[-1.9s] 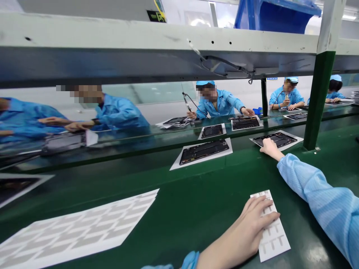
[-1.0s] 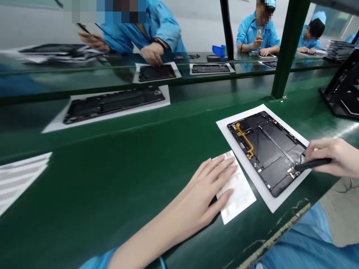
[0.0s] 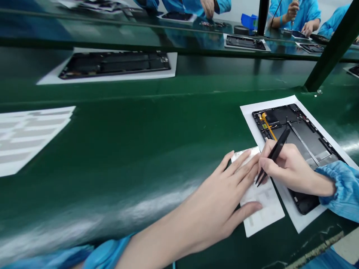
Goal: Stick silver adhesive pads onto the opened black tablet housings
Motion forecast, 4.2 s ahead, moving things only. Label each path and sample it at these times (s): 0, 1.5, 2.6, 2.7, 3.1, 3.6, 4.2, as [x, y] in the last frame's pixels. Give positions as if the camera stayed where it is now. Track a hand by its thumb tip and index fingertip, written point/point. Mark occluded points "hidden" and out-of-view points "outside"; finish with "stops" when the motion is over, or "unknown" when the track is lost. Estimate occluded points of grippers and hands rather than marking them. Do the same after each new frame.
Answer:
black tweezers: [273, 155] [274, 153] [351, 177] [350, 177] [349, 178] [354, 188] [351, 196]
small white sheet of silver adhesive pads: [257, 192] [263, 220] [267, 212] stops
T-shaped silver adhesive pad: hidden hidden [319, 193] [319, 193] [317, 194] [315, 198] [306, 202]
left hand: [262, 208]/[265, 162] [263, 206]/[263, 189] [289, 212]/[298, 214] [291, 212]/[299, 215] [297, 207]/[302, 214] [297, 213]/[301, 215] [289, 220]/[295, 217]
right hand: [258, 163]/[264, 169] [259, 159]/[270, 167] [327, 172]/[332, 188] [328, 172]/[332, 188] [324, 174]/[333, 190] [327, 181]/[335, 198] [323, 185]/[329, 209]

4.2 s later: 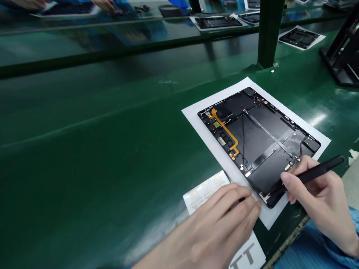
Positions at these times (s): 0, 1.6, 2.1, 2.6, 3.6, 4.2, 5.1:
black tweezers: [309, 175] [307, 179] [305, 177] [310, 192] [298, 179] [310, 169] [297, 169]
right hand: [281, 172]/[290, 195] [273, 181]/[283, 198] [271, 178]/[286, 196] [270, 196]/[282, 206] [271, 192]/[278, 196] [285, 175]/[290, 185] [276, 174]/[281, 185]

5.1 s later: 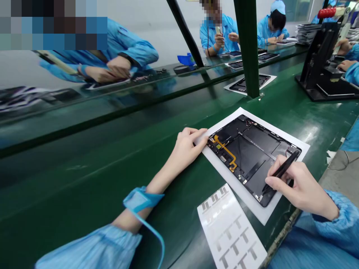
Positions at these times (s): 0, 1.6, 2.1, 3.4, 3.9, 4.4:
black tablet housing on white paper: [252, 155] [212, 124] [120, 128] [41, 156] stops
black tablet housing on white paper: [251, 84] [251, 84] [251, 84] [221, 94] [201, 92] [261, 150]
black tweezers: [282, 170] [294, 150] [290, 156] hidden hidden [308, 155]
left hand: [209, 137]/[206, 132] [162, 109]/[160, 109] [94, 136]/[77, 131] unknown
right hand: [265, 177]/[271, 186] [285, 151]/[285, 158] [280, 152]/[283, 161] [205, 110]/[207, 105] [194, 104]/[198, 100] [307, 160]/[297, 163]

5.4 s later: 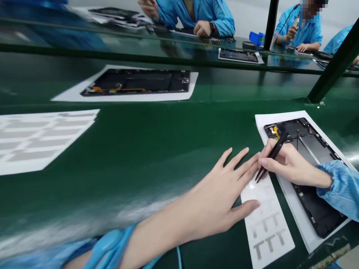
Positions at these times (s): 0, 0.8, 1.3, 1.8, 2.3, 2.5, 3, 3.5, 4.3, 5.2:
black tweezers: [271, 156] [269, 155] [349, 188] outside outside outside outside outside [355, 213] outside
T-shaped silver adhesive pad: hidden [257, 185] [302, 197] [307, 209] [307, 210] [307, 211] [307, 210] [309, 209] [311, 212] [311, 212]
left hand: [258, 203]/[262, 161] [259, 205]/[267, 164] [275, 217]/[287, 198] unknown
right hand: [257, 162]/[263, 164] [257, 163]/[263, 165] [324, 188]/[332, 195] [331, 201]/[339, 219] [330, 203]/[339, 223] [330, 203]/[340, 225] [331, 203]/[340, 226] [326, 206]/[338, 219] [324, 201]/[336, 223] [320, 218]/[334, 231]

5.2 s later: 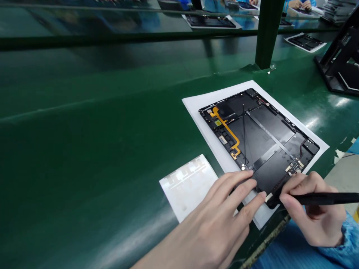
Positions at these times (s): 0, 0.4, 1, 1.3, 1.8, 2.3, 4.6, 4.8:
black tablet housing on white paper: [258, 142] [258, 142] [258, 142] [258, 142] [258, 142] [258, 142] [46, 51] [19, 59]
black tweezers: [319, 199] [316, 192] [312, 181] [304, 178] [303, 180] [322, 165] hidden [330, 152]
left hand: [247, 211]/[267, 198] [247, 212]/[266, 200] [246, 223]/[267, 207] [249, 223]/[265, 208] [250, 222]/[264, 209] [242, 219]/[272, 206] [47, 66]/outside [93, 71]/[64, 46]
right hand: [278, 199]/[290, 210] [280, 197]/[290, 205] [284, 194]/[292, 195] [280, 194]/[288, 193] [275, 194]/[285, 195] [298, 170]/[303, 178] unknown

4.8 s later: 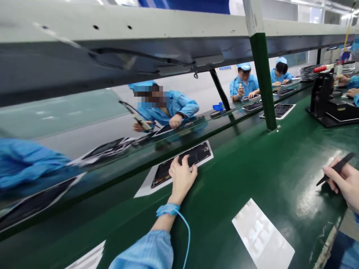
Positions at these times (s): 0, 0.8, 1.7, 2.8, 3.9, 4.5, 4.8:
black tablet housing on white paper: [181, 164] [124, 198] stops
black tablet housing on white paper: [279, 111] [279, 111] [279, 111] [263, 115] [226, 139] [287, 178] [288, 178]
black tweezers: [335, 169] [277, 145] [269, 145] hidden hidden [325, 182] [282, 161]
small white sheet of silver adhesive pads: [262, 237] [262, 237] [262, 237] [258, 222] [252, 224] [252, 236] [252, 236]
left hand: [195, 160]/[188, 153] [194, 178]/[188, 175] [220, 176]/[216, 174] [240, 210]/[250, 204] [237, 211]/[253, 201] [244, 229]/[249, 210] [245, 232]/[243, 217]
right hand: [322, 164]/[329, 172] [270, 145]/[275, 148] [271, 150]/[270, 147] [253, 129]/[254, 125] [234, 143]/[236, 141] [323, 187]/[320, 190] [269, 167]/[284, 185]

